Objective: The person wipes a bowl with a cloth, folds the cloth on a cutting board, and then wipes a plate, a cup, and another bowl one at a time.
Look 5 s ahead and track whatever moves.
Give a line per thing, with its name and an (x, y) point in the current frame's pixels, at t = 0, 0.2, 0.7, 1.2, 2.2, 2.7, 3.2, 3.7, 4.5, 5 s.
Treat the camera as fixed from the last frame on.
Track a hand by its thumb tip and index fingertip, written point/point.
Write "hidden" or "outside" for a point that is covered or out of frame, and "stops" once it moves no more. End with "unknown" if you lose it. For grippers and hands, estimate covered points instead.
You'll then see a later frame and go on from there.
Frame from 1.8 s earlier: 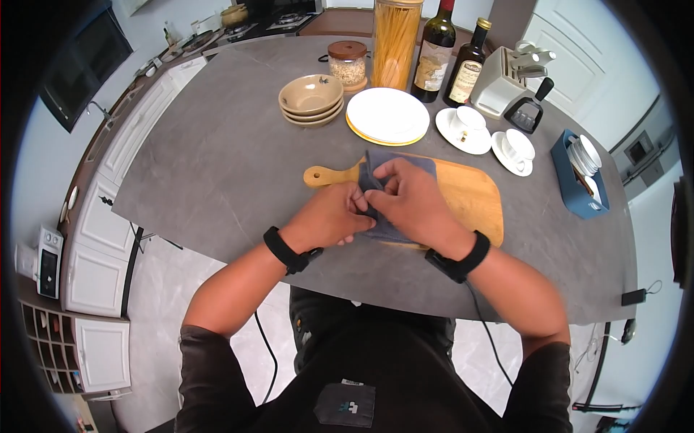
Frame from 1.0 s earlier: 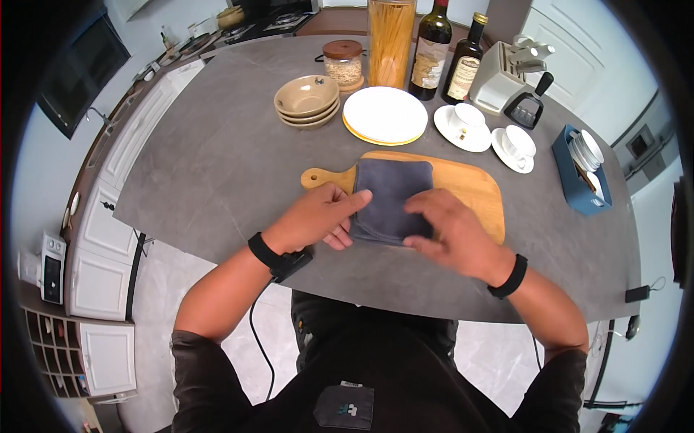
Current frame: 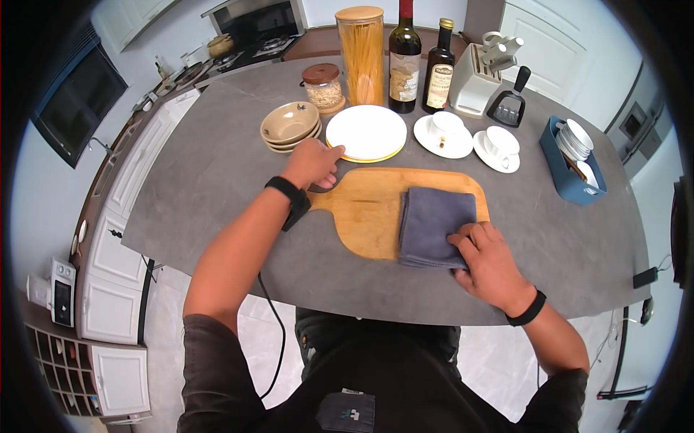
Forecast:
dark grey-blue cloth: (437, 226) (442, 229) (443, 230) (460, 225) (426, 202) (415, 210) (407, 181) (453, 197) (406, 203) (403, 204)
white plate: (367, 132) (366, 132) (365, 133) (358, 191) (398, 213) stops
left hand: (345, 150)/(333, 164) (348, 145)/(336, 164) (346, 143)/(342, 153) (327, 191)/(334, 191) (366, 196)/(352, 189) (364, 197)/(362, 183) stops
right hand: (462, 270)/(453, 242) (466, 272)/(459, 243) (468, 271)/(461, 244) (477, 264)/(479, 246) (447, 226)/(452, 210) (412, 260)/(397, 223) (406, 210)/(401, 188) (465, 175)/(458, 180) (428, 235)/(428, 213) (407, 262)/(389, 218)

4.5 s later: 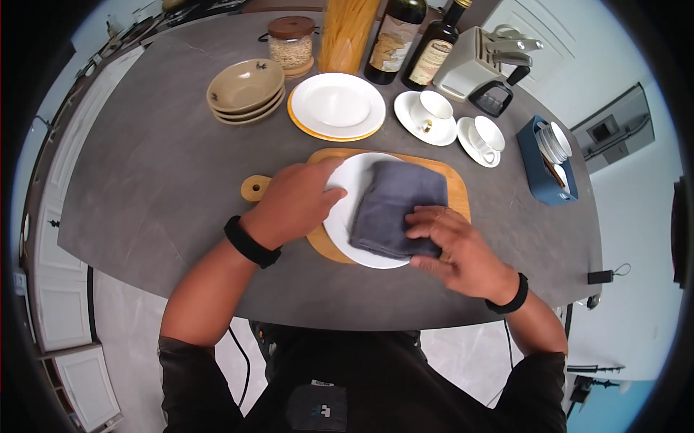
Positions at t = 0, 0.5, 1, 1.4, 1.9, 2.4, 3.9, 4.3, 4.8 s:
dark grey-blue cloth: (399, 208) (392, 207) (387, 220) (382, 213) (405, 217) (393, 212) (380, 210) (401, 192) (407, 213)
left hand: (340, 191)/(339, 165) (337, 191)/(337, 166) (339, 194)/(338, 168) (338, 194)/(338, 167) (339, 193)/(335, 168) (338, 192)/(336, 167) (334, 189)/(331, 171) (331, 184)/(324, 170) (326, 181)/(318, 170)
right hand: (424, 250)/(427, 225) (392, 274)/(375, 223) (403, 238)/(387, 226) (390, 216)/(391, 185) (426, 231)/(431, 208) (416, 236)/(394, 213) (403, 222)/(379, 210) (419, 209)/(408, 194) (417, 236)/(407, 225)

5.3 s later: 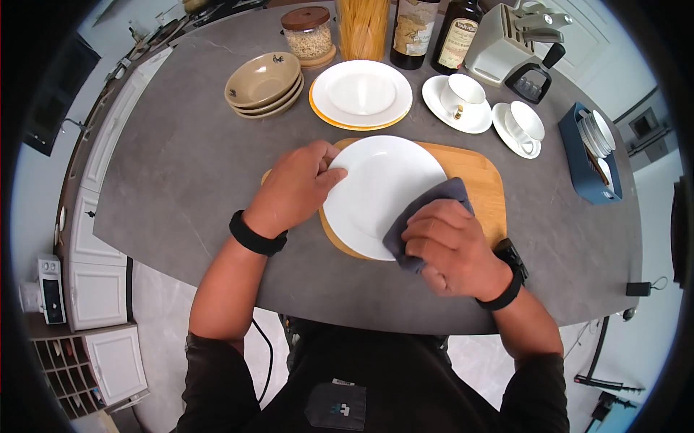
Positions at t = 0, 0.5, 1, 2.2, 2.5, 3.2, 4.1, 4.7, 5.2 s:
dark grey-blue cloth: (425, 220) (431, 201) (440, 181) (436, 190) (442, 180) (441, 183) (482, 162) (441, 179) (444, 169)
white plate: (385, 197) (385, 197) (393, 167) (384, 156) (383, 159) (379, 161) (375, 145) (380, 148) (396, 178)
left hand: (341, 171)/(334, 161) (341, 170)/(335, 162) (372, 167)/(365, 135) (350, 156)/(340, 128) (349, 162)/(338, 126) (348, 159)/(337, 126) (332, 152)/(320, 118) (336, 159)/(323, 122) (366, 181)/(359, 144)
right hand: (432, 253)/(420, 245) (432, 241)/(423, 225) (438, 221)/(429, 199) (428, 230)/(421, 213) (436, 221)/(427, 205) (433, 223)/(425, 206) (493, 181)/(490, 159) (448, 213)/(438, 191) (452, 203)/(439, 173)

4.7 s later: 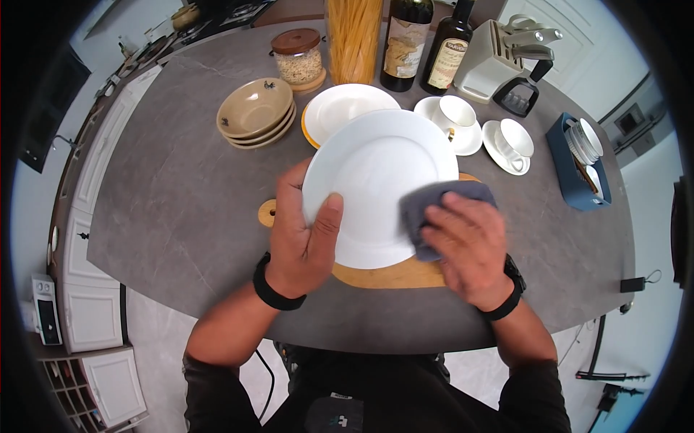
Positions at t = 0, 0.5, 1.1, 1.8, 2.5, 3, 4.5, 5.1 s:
dark grey-blue cloth: (438, 213) (440, 202) (433, 208) (440, 219) (433, 244) (439, 204) (408, 221) (416, 232)
white plate: (381, 188) (396, 216) (403, 224) (412, 237) (414, 235) (395, 223) (424, 250) (409, 224)
left hand: (339, 202)/(323, 162) (367, 220)/(359, 183) (373, 221)/(371, 187) (385, 240)/(384, 197) (371, 218)/(377, 196) (358, 204)/(360, 186) (414, 290)/(399, 211) (381, 223)/(376, 201)
right hand: (445, 244)/(436, 226) (448, 233)/(436, 207) (433, 249)/(419, 226) (444, 248)/(437, 223) (400, 306)/(389, 292) (445, 229)/(437, 204) (416, 257)/(390, 236) (413, 296)/(397, 293)

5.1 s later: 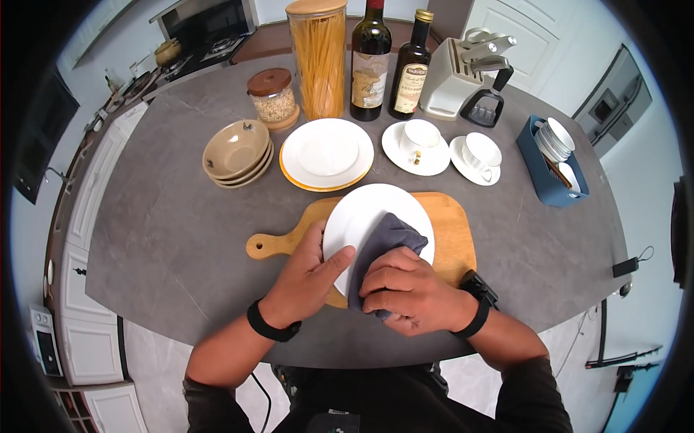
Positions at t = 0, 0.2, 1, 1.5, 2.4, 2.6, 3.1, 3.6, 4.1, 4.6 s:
dark grey-blue cloth: (385, 251) (402, 242) (439, 219) (449, 219) (432, 222) (417, 236) (446, 214) (427, 227) (444, 219) (418, 239)
white plate: (378, 245) (368, 235) (355, 225) (386, 279) (356, 241) (337, 221) (369, 221) (348, 219) (369, 237) (346, 211)
left hand: (352, 246)/(348, 227) (344, 245)/(337, 215) (300, 212)/(311, 199) (339, 237)/(347, 224) (303, 215)/(314, 207) (275, 206)/(285, 197) (325, 234)/(322, 212) (298, 212)/(316, 209) (327, 229)/(340, 223) (292, 209)/(316, 208)
right hand: (389, 309)/(372, 307) (398, 295)/(387, 292) (442, 236)/(442, 214) (457, 234)/(449, 207) (431, 238)/(428, 212) (417, 252)/(415, 224) (434, 227)/(443, 204) (416, 244)/(426, 216) (429, 232)/(443, 211) (402, 257)/(420, 229)

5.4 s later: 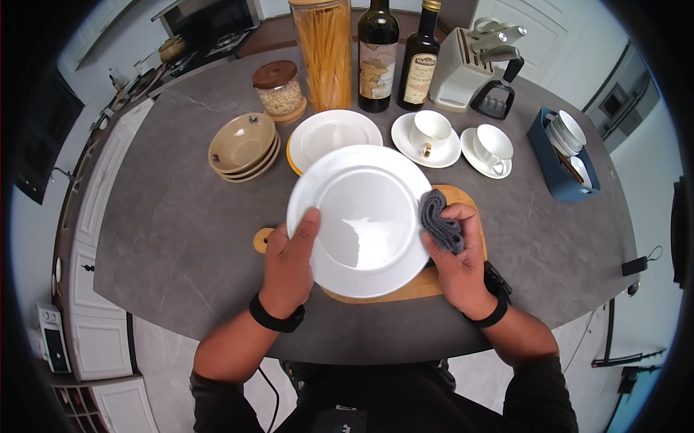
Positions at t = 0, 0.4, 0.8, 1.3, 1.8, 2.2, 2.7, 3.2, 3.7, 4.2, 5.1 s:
dark grey-blue cloth: (440, 222) (451, 218) (456, 212) (446, 215) (435, 226) (458, 213) (443, 217) (455, 214) (441, 217) (460, 212) (447, 212)
white plate: (362, 221) (368, 213) (374, 228) (382, 258) (354, 212) (377, 232) (370, 239) (374, 220) (367, 233) (379, 225) (369, 215)
left hand: (312, 212)/(332, 211) (327, 220)/(342, 213) (332, 224)/(350, 220) (342, 230)/(359, 235) (295, 203)/(319, 200) (325, 217)/(347, 215) (322, 213)/(343, 216) (323, 217)/(344, 214) (321, 213)/(340, 213) (336, 222)/(351, 216) (323, 214)/(343, 210)
right hand: (422, 240)/(442, 215) (431, 232)/(450, 211) (439, 226)/(455, 206) (433, 229)/(446, 208) (421, 240)/(436, 215) (444, 229)/(456, 206) (428, 235)/(443, 209) (439, 230)/(454, 205) (426, 235)/(441, 208) (442, 233)/(454, 206) (437, 232)/(448, 206)

